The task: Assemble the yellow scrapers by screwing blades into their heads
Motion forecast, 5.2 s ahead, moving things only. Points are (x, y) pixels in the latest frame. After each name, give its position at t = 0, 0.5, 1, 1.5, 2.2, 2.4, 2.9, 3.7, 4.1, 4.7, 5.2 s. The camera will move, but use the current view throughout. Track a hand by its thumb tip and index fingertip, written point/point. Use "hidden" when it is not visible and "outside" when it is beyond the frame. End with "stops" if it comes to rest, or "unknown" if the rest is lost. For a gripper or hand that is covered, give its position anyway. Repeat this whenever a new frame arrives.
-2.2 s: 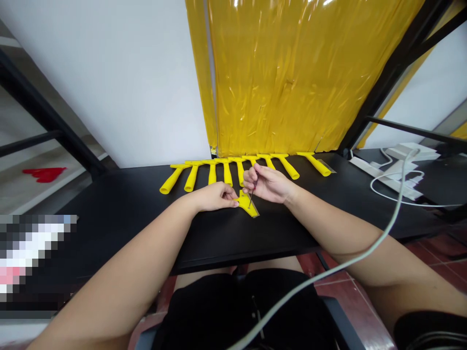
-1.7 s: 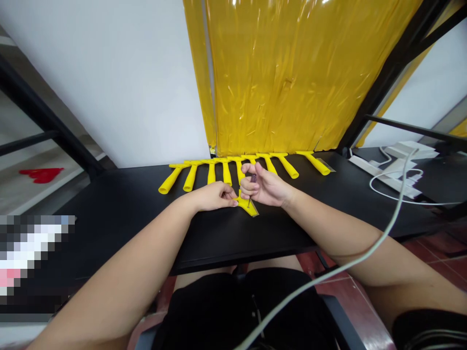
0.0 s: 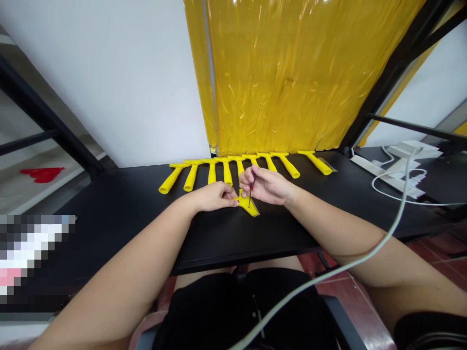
small screwdriver: (252, 188) (257, 187) (252, 187) (264, 172) (257, 179) (258, 179) (258, 182) (253, 195) hidden hidden hidden
yellow scraper: (244, 202) (243, 202) (243, 203) (242, 199) (242, 196) (243, 195) (231, 176) (230, 177) (225, 176) (226, 180) (230, 184)
metal blade with yellow clamp plate: hidden hidden hidden hidden (254, 203) (255, 203) (253, 202) (240, 208) (235, 208) (271, 193) (310, 175)
left hand: (240, 206)/(234, 204) (240, 206)/(234, 203) (240, 206)/(234, 204) (238, 204)/(235, 201) (238, 202)/(237, 198) (240, 201)/(239, 197) (230, 182)/(228, 180) (228, 183)/(227, 180) (223, 181)/(221, 177) (225, 186)/(223, 182) (228, 189)/(225, 185)
right hand: (249, 163)/(252, 178) (250, 162)/(253, 179) (251, 164)/(250, 176) (254, 160)/(253, 166) (249, 189)/(244, 184) (250, 190)/(247, 186) (250, 193)/(249, 191) (243, 203)/(241, 198) (237, 216)/(233, 207) (276, 207)/(266, 204) (312, 182)/(304, 181)

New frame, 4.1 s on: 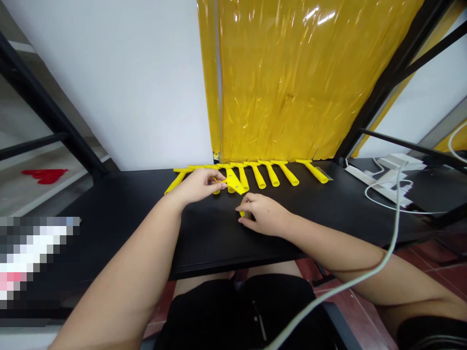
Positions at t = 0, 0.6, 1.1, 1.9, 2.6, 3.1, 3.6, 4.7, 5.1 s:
small screwdriver: hidden hidden hidden hidden (255, 179) (255, 184) (273, 199) (255, 186) (253, 186)
yellow scraper: (230, 182) (231, 186) (234, 190) (237, 194) (242, 194) (243, 197) (237, 182) (235, 182) (233, 185)
metal blade with yellow clamp plate: (243, 212) (273, 199) (306, 183) (310, 175) stops
left hand: (228, 186)/(226, 183) (230, 191)/(227, 187) (233, 194)/(229, 191) (235, 197)/(232, 195) (239, 197)/(238, 194) (240, 199)/(240, 197) (235, 188)/(232, 185) (235, 189)/(230, 189) (233, 190)/(229, 189)
right hand: (241, 220)/(237, 212) (278, 212)/(268, 209) (311, 189)/(303, 188) (310, 164)/(306, 162) (247, 189)/(243, 180) (245, 190)/(244, 189) (251, 189)/(250, 187) (242, 190)/(245, 192) (242, 191)/(240, 185)

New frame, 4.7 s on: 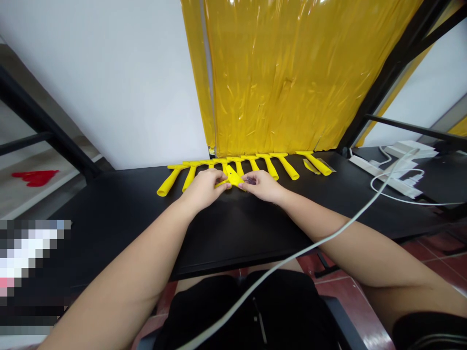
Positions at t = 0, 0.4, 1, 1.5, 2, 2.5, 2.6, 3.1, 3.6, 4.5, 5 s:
small screwdriver: (252, 181) (250, 181) (246, 192) (243, 201) (260, 204) (257, 201) (253, 207) (265, 199) hidden hidden hidden
yellow scraper: (231, 178) (229, 181) (229, 181) (209, 167) (216, 168) (216, 168) (216, 167) (217, 169) (223, 168) (222, 166) (238, 175)
small silver screw: hidden (235, 202) (235, 202) (235, 202) (247, 207) (242, 207) (242, 207) hidden hidden hidden hidden
left hand: (230, 185)/(226, 185) (228, 186)/(224, 185) (229, 188)/(225, 186) (210, 173)/(206, 169) (215, 177)/(209, 176) (216, 176)/(209, 178) (215, 177)/(209, 178) (217, 178)/(210, 180) (224, 178)/(219, 180) (226, 174)/(219, 178) (238, 171)/(233, 171)
right hand: (238, 186)/(242, 188) (238, 187)/(236, 181) (239, 187)/(239, 187) (240, 202)/(232, 204) (248, 212)/(248, 215) (254, 204)/(243, 205) (250, 209)/(240, 210) (266, 198)/(265, 202) (307, 162)/(306, 165) (299, 164)/(301, 166) (245, 202)/(249, 192)

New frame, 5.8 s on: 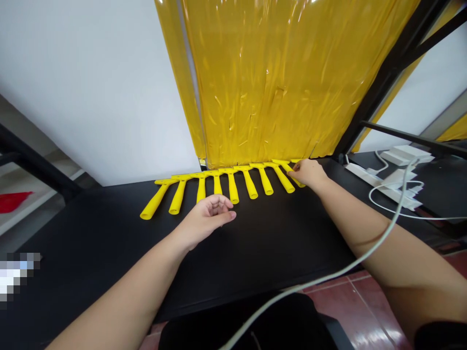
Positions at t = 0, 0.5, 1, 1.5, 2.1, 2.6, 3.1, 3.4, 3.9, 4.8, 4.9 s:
small screwdriver: hidden hidden hidden hidden hidden (267, 253) (308, 180) (380, 120) (311, 153) (237, 198) (237, 198)
yellow scraper: (282, 177) (282, 177) (281, 177) (287, 176) (267, 240) (244, 252) stops
left hand: (238, 214)/(231, 210) (238, 216)/(233, 214) (218, 253)/(216, 256) (187, 328)/(185, 313) (196, 302)/(192, 293) (196, 299)/(188, 289) unknown
right hand: (289, 173)/(293, 173) (290, 175)/(298, 174) (277, 181)/(284, 175) (286, 180)/(291, 175) (281, 266)/(284, 260) (255, 257)/(256, 254) (321, 156)/(322, 145) (374, 126)/(372, 137) (318, 138)/(316, 142) (233, 194)/(240, 185) (233, 196)/(240, 185)

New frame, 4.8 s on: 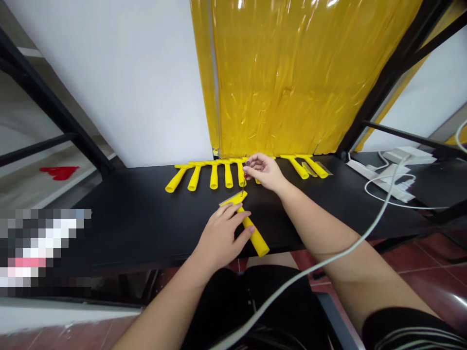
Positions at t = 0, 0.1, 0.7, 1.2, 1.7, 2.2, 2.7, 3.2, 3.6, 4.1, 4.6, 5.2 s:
small screwdriver: (245, 175) (245, 175) (246, 177) (241, 181) (243, 188) (245, 178) stops
yellow scraper: (248, 224) (247, 225) (242, 227) stops
right hand: (242, 170)/(248, 166) (242, 171)/(248, 166) (239, 174)/(248, 168) (234, 192)/(236, 185) (232, 197)/(237, 195) (237, 172)/(246, 169) (236, 173)/(245, 170) (235, 183)/(243, 179) (237, 182)/(244, 178) (238, 174)/(244, 170) (240, 162)/(245, 168) (243, 161)/(246, 167)

